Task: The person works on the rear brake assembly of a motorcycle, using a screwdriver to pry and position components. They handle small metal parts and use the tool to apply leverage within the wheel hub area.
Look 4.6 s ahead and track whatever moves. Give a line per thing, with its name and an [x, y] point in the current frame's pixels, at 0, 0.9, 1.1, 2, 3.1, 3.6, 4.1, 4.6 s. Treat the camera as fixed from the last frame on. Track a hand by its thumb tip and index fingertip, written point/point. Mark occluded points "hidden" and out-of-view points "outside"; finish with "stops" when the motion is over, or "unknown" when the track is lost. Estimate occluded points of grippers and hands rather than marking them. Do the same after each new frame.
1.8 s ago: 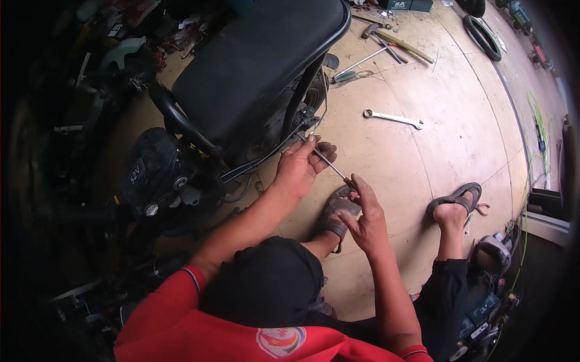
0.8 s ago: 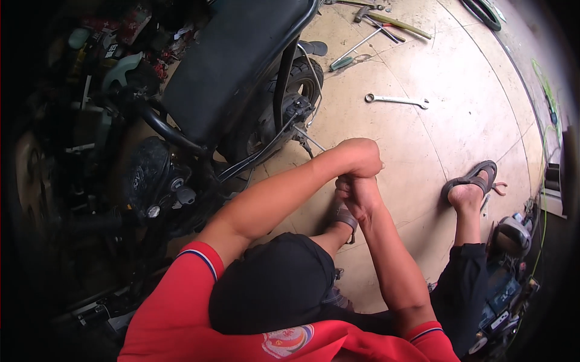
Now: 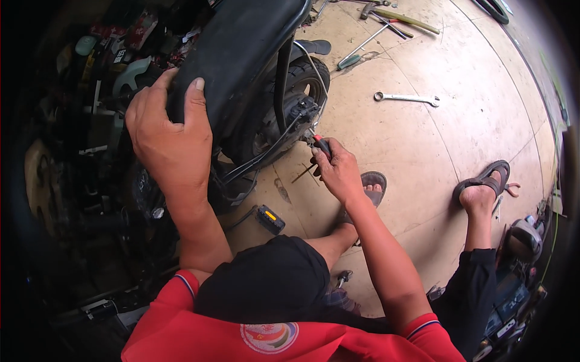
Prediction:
red and black T-handle hex key: [319, 149] [311, 141] [315, 141] [329, 138] [339, 154] [328, 145] [336, 150] [327, 147]
left hand: [198, 83]/[175, 71] [202, 89]/[180, 75] [203, 101]/[185, 85] [195, 80]/[190, 94] [194, 75]/[190, 88] [194, 73]/[192, 77] stops
right hand: [317, 150]/[320, 148] [316, 144]/[317, 137] [313, 145]/[316, 138] [326, 141]/[326, 143] [328, 152]/[345, 149] [326, 127]/[323, 123] [339, 127]/[335, 124] [332, 125]/[325, 122]

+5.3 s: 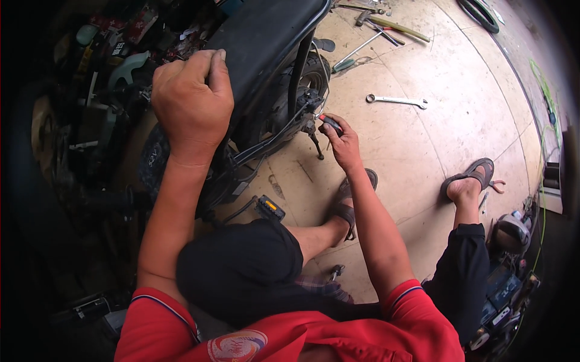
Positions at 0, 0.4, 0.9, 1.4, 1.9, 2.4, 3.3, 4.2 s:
red and black T-handle hex key: [331, 125] [328, 125] [330, 127] [327, 129] [408, 134] [483, 232] [443, 258] [443, 258]
left hand: [223, 55]/[217, 60] [223, 53]/[218, 59] [222, 51]/[217, 58] [218, 58]/[211, 67] [216, 53]/[208, 52] [223, 45]/[212, 57] [207, 46]/[199, 47] unknown
right hand: [326, 124]/[324, 117] [319, 127]/[322, 122] [327, 128]/[322, 140] [319, 132]/[317, 140] [411, 114]/[407, 115] [483, 224]/[480, 225] [447, 261]/[445, 265] unknown

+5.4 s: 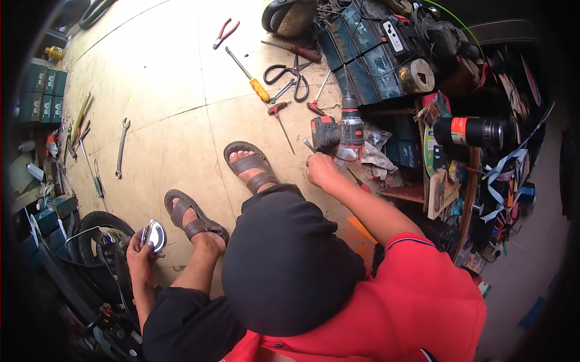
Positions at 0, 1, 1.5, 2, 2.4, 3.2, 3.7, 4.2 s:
round chrome cover: [155, 236] [170, 232] [165, 235] [154, 227] [135, 237] stops
screwdriver with dark red handle and yellow collar: [294, 49] [294, 49] [294, 49] [299, 46] [279, 58] [137, 191] [167, 192] [163, 196]
left hand: [150, 241]/[146, 229] [160, 230]/[159, 226] [156, 234]/[155, 230] [147, 230]/[151, 221] [134, 243]/[134, 237] [132, 243]/[134, 238] [130, 245]/[132, 239] [134, 248]/[135, 242]
right hand: [313, 163]/[314, 160] [290, 158]/[290, 155] [237, 103]/[237, 98] [314, 51]/[314, 49] [289, 64]/[291, 59] [149, 194]/[152, 189] [179, 190]/[177, 185] [174, 188]/[172, 185]

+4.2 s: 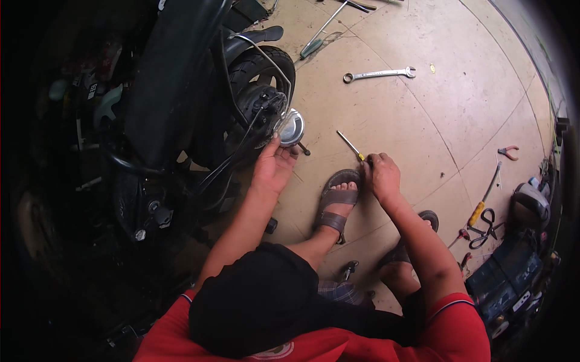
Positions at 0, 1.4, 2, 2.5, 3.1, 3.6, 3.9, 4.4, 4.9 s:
small metal screw: hidden [329, 136] [281, 121] [292, 116] stops
right hand: [371, 164]/[372, 159] [333, 134]/[330, 135] [285, 115]/[287, 121] [296, 114]/[296, 116] [294, 121]/[297, 113] stops

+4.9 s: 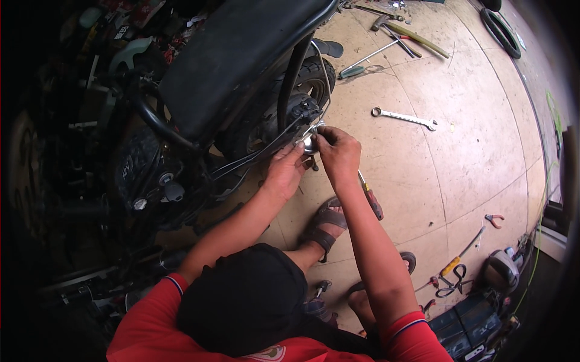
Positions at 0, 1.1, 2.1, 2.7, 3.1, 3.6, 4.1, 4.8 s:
round chrome cover: [310, 141] [311, 140] [305, 139] [302, 131] [308, 138] [319, 142] stops
screwdriver with dark red handle and yellow collar: [367, 189] [367, 189] [367, 189] [366, 189] [367, 178] [354, 173] stops
left hand: [302, 144]/[305, 137] [308, 148]/[311, 139] [303, 147]/[307, 132] [291, 140]/[297, 125] [298, 146]/[302, 128] [308, 150]/[310, 132] stops
right hand: [319, 136]/[323, 129] [319, 134]/[324, 133] [315, 135]/[322, 137] [364, 196]/[376, 193] [370, 201]/[376, 197] [371, 198]/[374, 182] stops

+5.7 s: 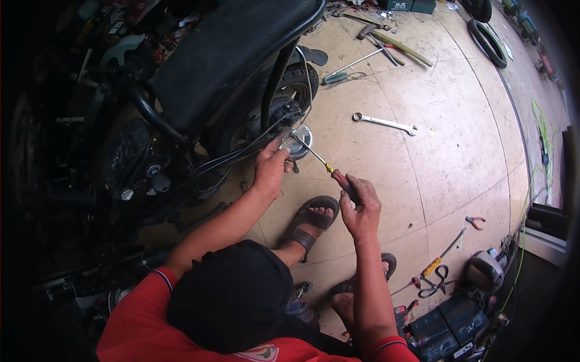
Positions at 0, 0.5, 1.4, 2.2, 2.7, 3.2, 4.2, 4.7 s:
round chrome cover: [298, 142] [292, 143] [289, 146] stops
screwdriver with dark red handle and yellow collar: [331, 169] [319, 171] [318, 171] [314, 173] [312, 177] [309, 176] [315, 175] [316, 175]
left hand: [288, 151]/[290, 134] [283, 153]/[282, 148] [281, 152]/[282, 151] [277, 158]/[279, 156] [275, 157]/[280, 158] [275, 158]/[278, 158] [276, 158]/[279, 155] [276, 156]/[278, 152]
right hand: [348, 193]/[351, 177] [336, 195]/[337, 180] [334, 195]/[335, 180] [332, 194]/[331, 181] [337, 192]/[321, 188] [332, 197]/[319, 187] [343, 189]/[330, 188] [340, 190]/[321, 186]

